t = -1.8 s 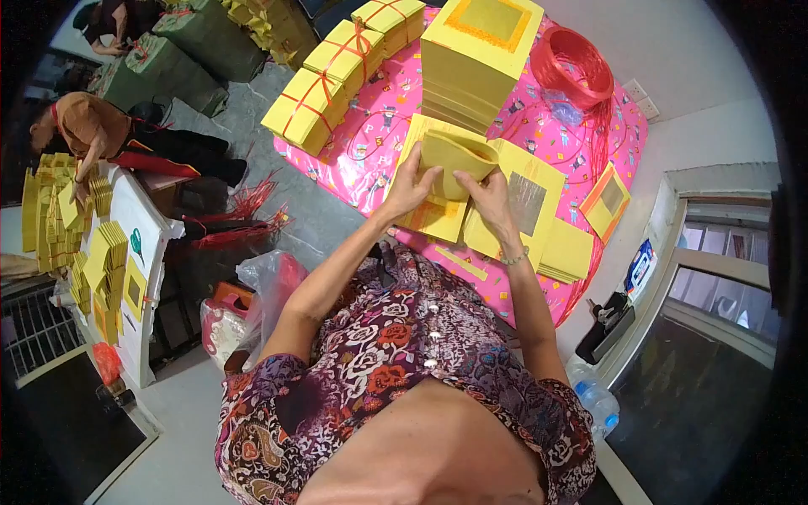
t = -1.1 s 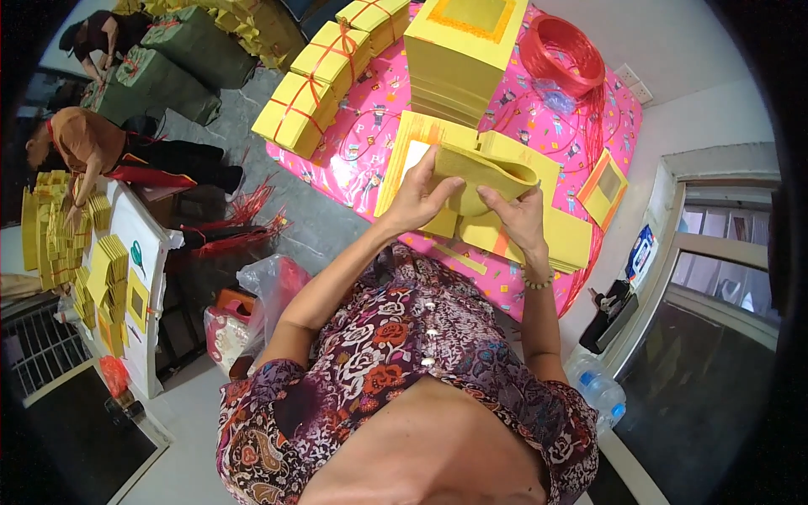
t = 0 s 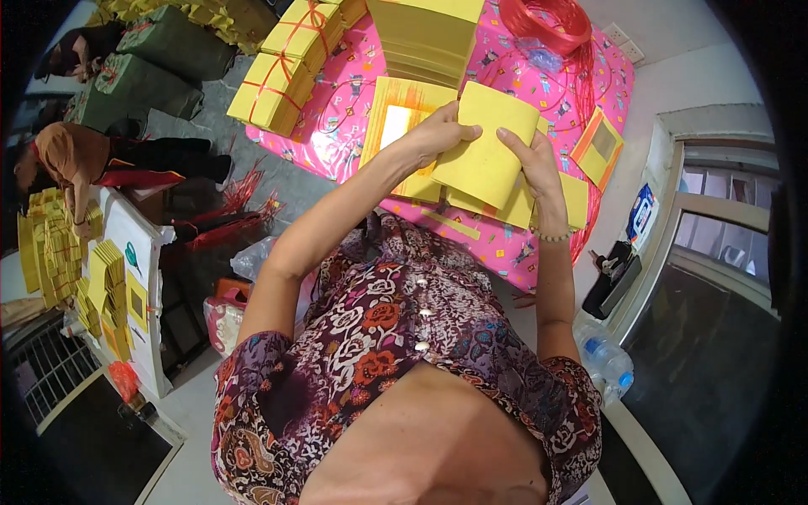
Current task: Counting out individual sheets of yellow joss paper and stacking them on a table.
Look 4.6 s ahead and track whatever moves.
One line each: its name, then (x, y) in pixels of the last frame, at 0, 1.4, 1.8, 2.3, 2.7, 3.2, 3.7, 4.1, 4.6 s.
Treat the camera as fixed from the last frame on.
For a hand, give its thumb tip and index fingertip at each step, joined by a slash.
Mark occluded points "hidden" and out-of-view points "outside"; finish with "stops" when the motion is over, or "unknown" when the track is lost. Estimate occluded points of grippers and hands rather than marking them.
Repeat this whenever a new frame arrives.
bunch of yellow joss paper sheets with gold foil: (486, 144) (492, 147) (470, 147) (433, 155) (417, 156) (396, 151) (373, 143) (356, 141) (331, 166)
left hand: (487, 128)/(485, 116) (477, 138)/(477, 109) (454, 133)/(455, 107) (419, 139)/(419, 110) (402, 138)/(399, 108) (382, 132)/(379, 109) (360, 128)/(360, 114) (344, 131)/(340, 113) (320, 155)/(315, 134)
right hand: (502, 131)/(499, 121) (499, 147)/(504, 124) (501, 127)/(485, 122) (471, 128)/(457, 137) (443, 147)/(439, 151) (421, 144)/(418, 154) (402, 152)/(401, 163) (392, 157)/(389, 163) (374, 159)/(374, 166)

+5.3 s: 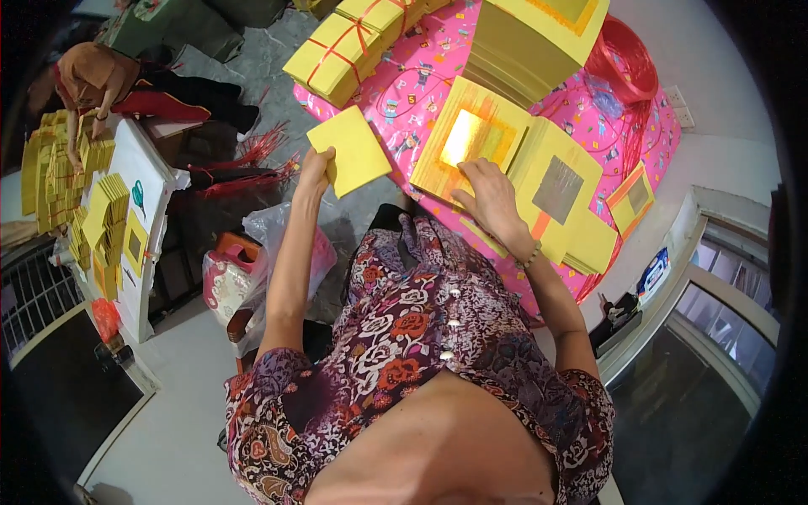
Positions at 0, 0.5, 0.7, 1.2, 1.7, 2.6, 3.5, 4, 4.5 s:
bunch of yellow joss paper sheets with gold foil: (350, 150) (383, 129) stops
bunch of yellow joss paper sheets with gold foil: (472, 141) (472, 141) (479, 144) (485, 147) (491, 147) (494, 155) (485, 141) (501, 144) (504, 149)
left hand: (335, 145)/(336, 135) (369, 125)/(363, 119) (364, 130)/(355, 127) (430, 185)/(431, 171) (447, 188)/(455, 169) (469, 165)/(472, 159) (463, 153)/(458, 122) (474, 146)/(472, 114) (487, 122)/(487, 107)
right hand: (458, 191)/(465, 168) (463, 204)/(470, 194) (465, 196)/(473, 196) (466, 188)/(474, 189) (467, 184)/(474, 182) (486, 166)/(485, 134) (475, 159)/(486, 132) (490, 158)/(496, 134) (521, 133)/(511, 120)

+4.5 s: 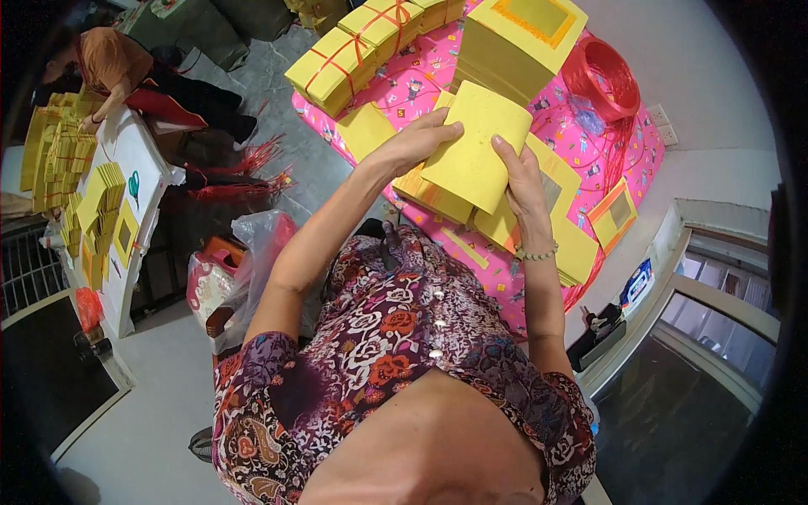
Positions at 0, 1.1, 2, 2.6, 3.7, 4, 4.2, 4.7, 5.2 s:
bunch of yellow joss paper sheets with gold foil: (477, 145) (489, 151) (479, 160) (464, 163) (447, 142) (444, 139) (444, 139) (422, 129) (421, 165)
left hand: (464, 128)/(467, 117) (469, 148)/(475, 117) (465, 143)/(469, 120) (454, 139)/(458, 119) (439, 124)/(444, 116) (435, 120)/(437, 107) (431, 120)/(431, 104) (405, 119)/(403, 105) (405, 154)/(402, 136)
right hand: (497, 139)/(489, 130) (500, 161)/(506, 134) (500, 155)/(498, 137) (512, 135)/(503, 155) (469, 158)/(459, 172) (466, 164)/(458, 179) (465, 167)/(457, 180) (456, 168)/(449, 178) (453, 148)/(448, 162)

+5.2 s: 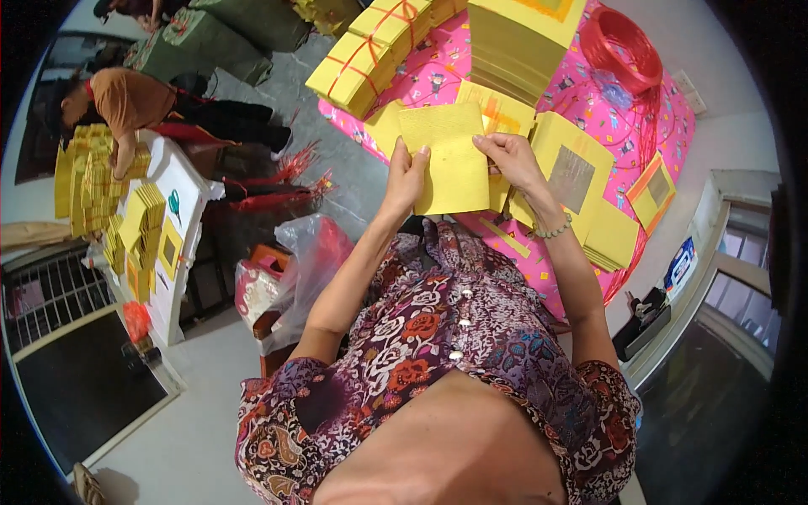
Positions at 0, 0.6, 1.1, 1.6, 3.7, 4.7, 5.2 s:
bunch of yellow joss paper sheets with gold foil: (446, 158) (392, 156) (405, 135) (405, 138) (402, 132) stops
bunch of yellow joss paper sheets with gold foil: (499, 116) (499, 116) (499, 116) (499, 116) (499, 145) (494, 146) (511, 155)
left hand: (428, 148)/(424, 131) (377, 155)/(384, 150) (391, 135)/(390, 129) (390, 137)/(384, 135) (481, 163)/(477, 144) (475, 153)/(474, 136) (498, 155)/(493, 117)
right hand: (475, 138)/(472, 152) (469, 145)/(472, 137) (485, 200)/(493, 168) (486, 214)/(493, 177) (497, 162)/(497, 136) (491, 165)/(501, 146) (514, 160)/(519, 141)

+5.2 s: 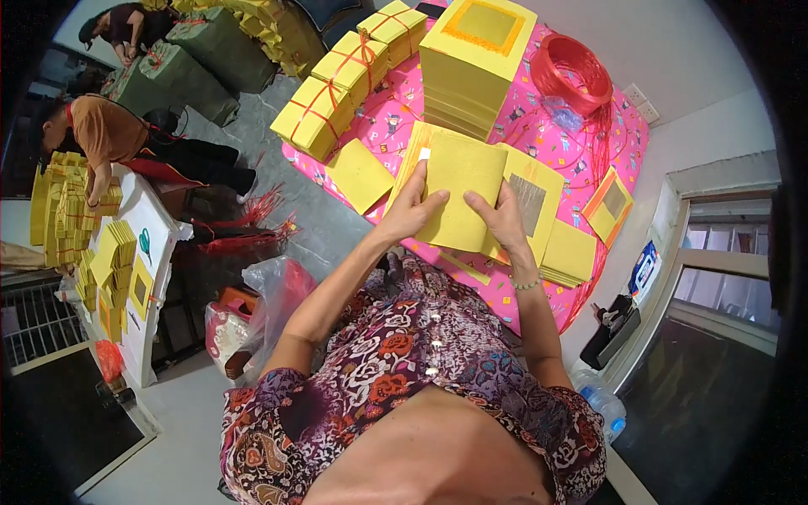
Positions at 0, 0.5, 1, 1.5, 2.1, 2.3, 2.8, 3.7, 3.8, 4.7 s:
bunch of yellow joss paper sheets with gold foil: (461, 189) (466, 180) (474, 186) (477, 188) (467, 187) (465, 193) (446, 192) (428, 188) (425, 190) (348, 185)
left hand: (448, 191)/(443, 156) (455, 173)/(455, 155) (457, 182)/(455, 155) (454, 183)/(454, 154) (447, 179)/(441, 148) (446, 182)/(444, 153) (429, 183)/(427, 157) (412, 182)/(410, 161) (411, 181)/(408, 160) (332, 191)/(334, 182)
right hand: (465, 194)/(468, 176) (473, 176)/(474, 164) (475, 192)/(484, 168) (475, 198)/(490, 168) (487, 169)/(482, 159) (494, 160)/(486, 156) (474, 174)/(466, 171) (454, 201)/(449, 206) (451, 206)/(445, 210) (445, 216)/(449, 201)

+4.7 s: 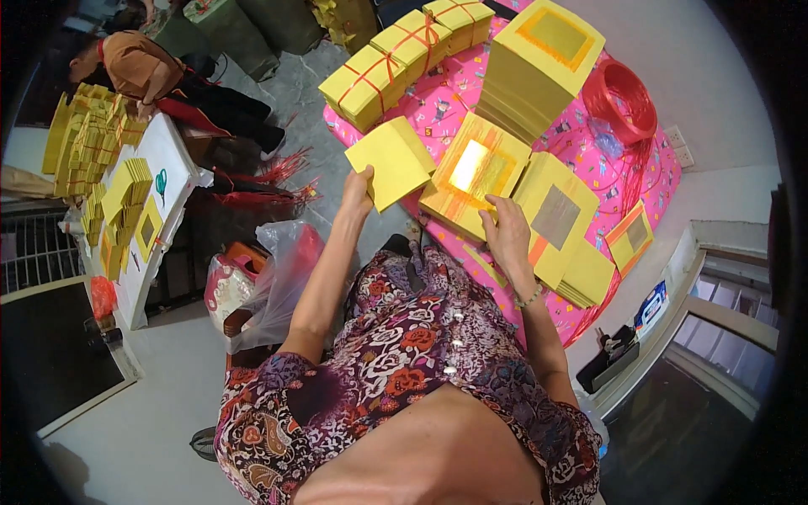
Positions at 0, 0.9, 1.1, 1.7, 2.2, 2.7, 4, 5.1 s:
bunch of yellow joss paper sheets with gold foil: (390, 162) (401, 154) (401, 152) (402, 146) stops
bunch of yellow joss paper sheets with gold foil: (478, 172) (478, 172) (478, 172) (483, 173) (483, 172) (478, 170) (490, 160) (533, 182)
left hand: (372, 164)/(374, 155) (388, 153)/(383, 149) (388, 152)/(376, 153) (401, 165)/(393, 156) (437, 207)/(441, 194) (428, 200)/(434, 191) (458, 177)/(461, 173) (518, 198)/(516, 171)
right hand: (484, 213)/(491, 199) (475, 234)/(483, 213) (470, 242)/(479, 219) (475, 226)/(481, 226) (477, 215)/(481, 219) (473, 210)/(477, 216) (504, 192)/(526, 175) (523, 208)/(541, 182)

